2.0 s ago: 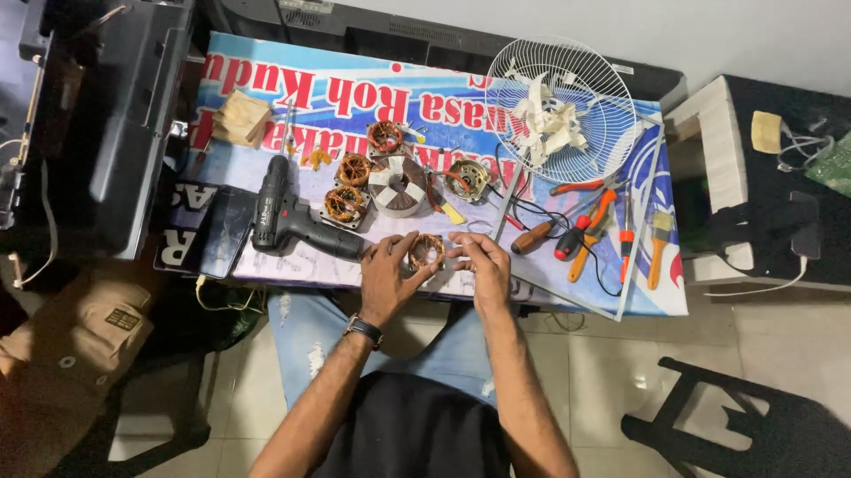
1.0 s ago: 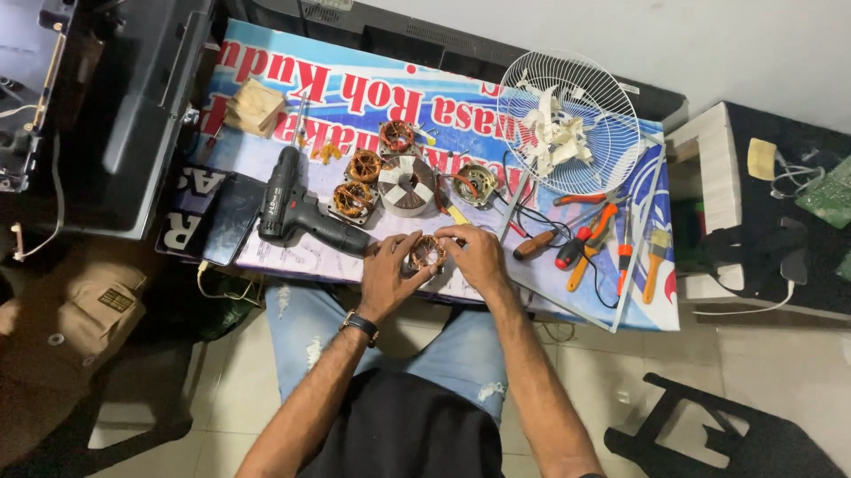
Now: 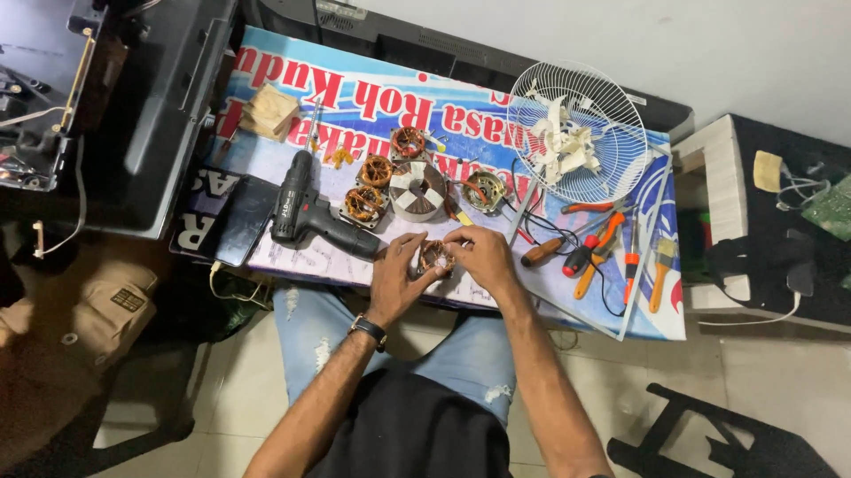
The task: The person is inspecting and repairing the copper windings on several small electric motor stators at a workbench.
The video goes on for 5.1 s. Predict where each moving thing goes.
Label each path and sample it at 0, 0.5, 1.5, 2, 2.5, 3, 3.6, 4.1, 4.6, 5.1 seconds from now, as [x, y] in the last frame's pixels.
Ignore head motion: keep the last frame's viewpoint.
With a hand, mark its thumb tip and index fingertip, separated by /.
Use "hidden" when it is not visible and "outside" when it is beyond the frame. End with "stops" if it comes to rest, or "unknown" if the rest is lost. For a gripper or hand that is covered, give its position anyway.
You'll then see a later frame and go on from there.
left hand: [443, 269]/[427, 235] [434, 252]/[428, 256] [429, 261]/[429, 251] [430, 260]/[431, 249] [439, 254]/[436, 252] [437, 251]/[431, 250] [424, 253]/[417, 250] [416, 250]/[408, 249] [406, 260]/[401, 260] [393, 275]/[390, 276]
right hand: [447, 250]/[442, 242] [449, 256]/[445, 247] [449, 248]/[457, 249] [445, 247]/[452, 252] [446, 249]/[449, 248] [442, 252]/[446, 248] [438, 271]/[456, 246] [426, 261]/[439, 258] [450, 256]/[459, 258] [450, 255]/[460, 256]

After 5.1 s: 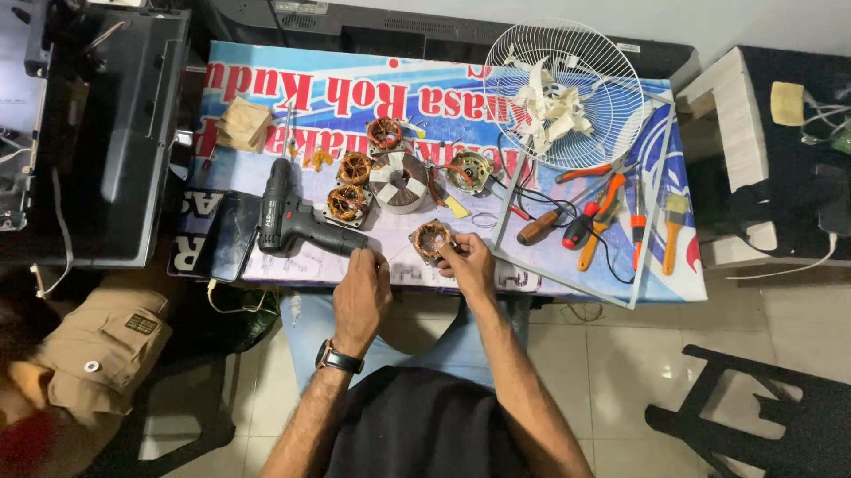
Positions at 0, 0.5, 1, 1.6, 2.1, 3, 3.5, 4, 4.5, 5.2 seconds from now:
left hand: [382, 270]/[380, 271] [403, 254]/[399, 260] [391, 247]/[389, 259] [415, 274]/[418, 273] [424, 279]/[426, 271] [417, 244]/[418, 241] [420, 247]/[424, 241] [425, 257]/[430, 249] [428, 260]/[427, 260] [418, 240]/[416, 244]
right hand: [438, 242]/[451, 241] [438, 240]/[451, 240] [439, 239]/[453, 238] [447, 242]/[464, 234] [424, 273]/[428, 268] [451, 258]/[449, 259] [432, 255]/[432, 253] [428, 263]/[428, 262] [437, 262]/[437, 265] [457, 254]/[454, 256]

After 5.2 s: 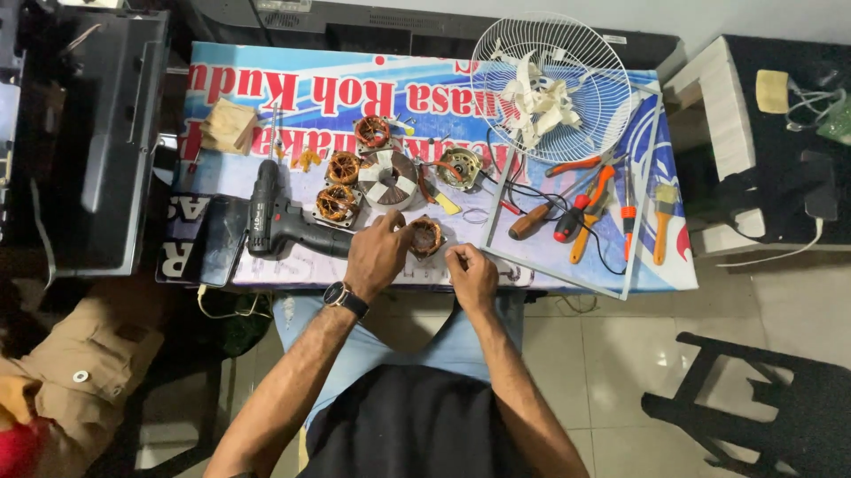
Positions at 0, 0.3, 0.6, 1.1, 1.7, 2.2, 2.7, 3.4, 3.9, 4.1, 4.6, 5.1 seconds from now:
right hand: [449, 252]/[447, 254] [448, 255]/[448, 253] [449, 256]/[448, 255] [448, 257]/[448, 256] [427, 245]/[424, 243] [430, 247]/[428, 243] [422, 238]/[423, 235] [432, 239]/[430, 239] [450, 255]/[447, 257] stops

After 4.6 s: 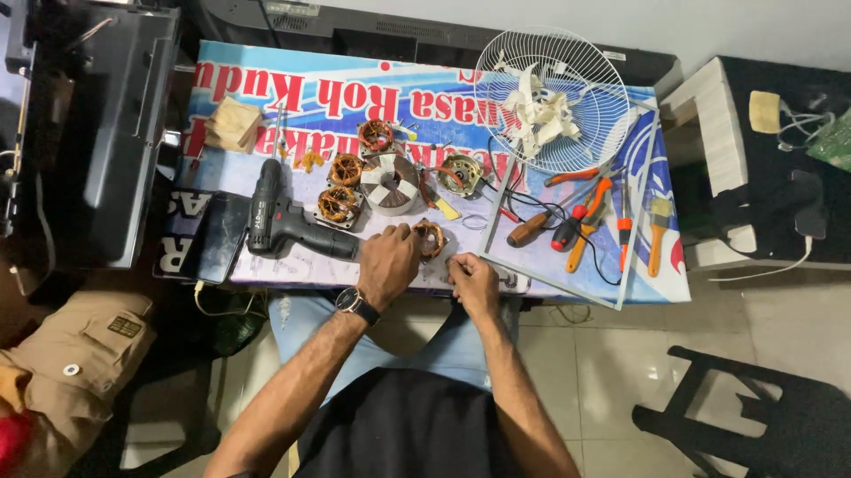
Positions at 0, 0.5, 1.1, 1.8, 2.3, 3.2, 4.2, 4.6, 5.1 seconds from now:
small motor stator with copper windings: [427, 240] [425, 241] [423, 240] [425, 247] [430, 245] [431, 245] [441, 245] stops
left hand: [416, 245]/[412, 248] [414, 245]/[413, 247] [415, 241]/[415, 242] [424, 268]/[427, 224] [428, 264]/[432, 230] [432, 265]/[429, 230] [441, 266]/[423, 243] [457, 244]/[459, 236] [452, 272]/[452, 265]
right hand: [453, 265]/[447, 266] [451, 262]/[446, 264] [427, 248]/[429, 242] [437, 264]/[435, 267] [449, 261]/[449, 263] [455, 245]/[455, 250] [460, 221]/[460, 225] [467, 233]/[468, 237] [451, 266]/[450, 269]

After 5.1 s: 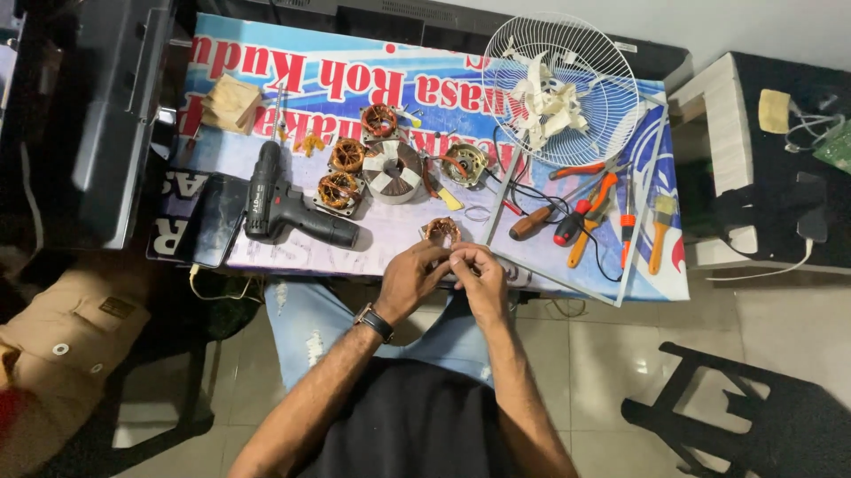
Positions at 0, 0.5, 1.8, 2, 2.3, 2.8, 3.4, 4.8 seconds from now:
left hand: [454, 263]/[453, 257] [447, 257]/[448, 256] [442, 244]/[446, 238] [444, 242]/[448, 236] [455, 238]/[451, 234] [454, 239]/[452, 232] [448, 240]/[451, 236] [443, 263]/[440, 217]
right hand: [453, 258]/[451, 260] [450, 253]/[443, 243] [463, 233]/[464, 231] [461, 234]/[462, 234] [457, 232]/[459, 233] [469, 231]/[469, 234] [471, 233]/[471, 227] [455, 218]/[451, 214]

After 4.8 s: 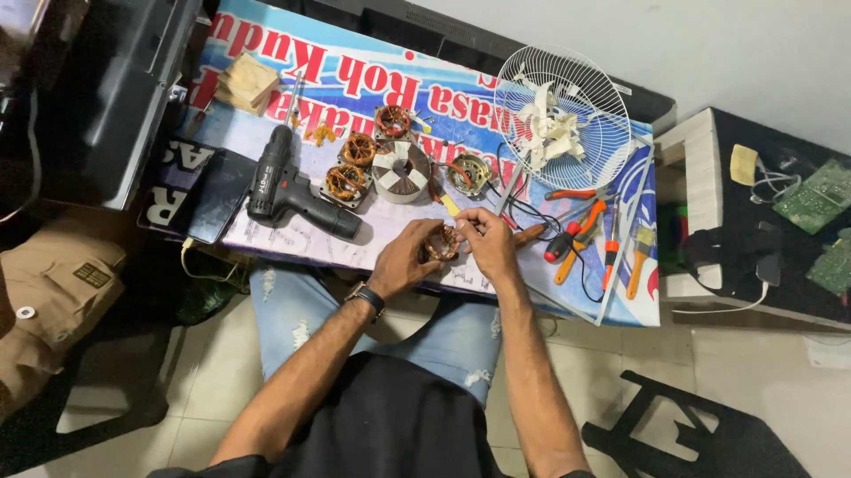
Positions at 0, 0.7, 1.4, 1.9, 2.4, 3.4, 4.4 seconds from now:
right hand: [459, 223]/[455, 219] [464, 244]/[463, 242] [449, 241]/[446, 235] [457, 233]/[456, 230] [462, 234]/[464, 227] [456, 234]/[453, 228] [459, 238]/[461, 235]

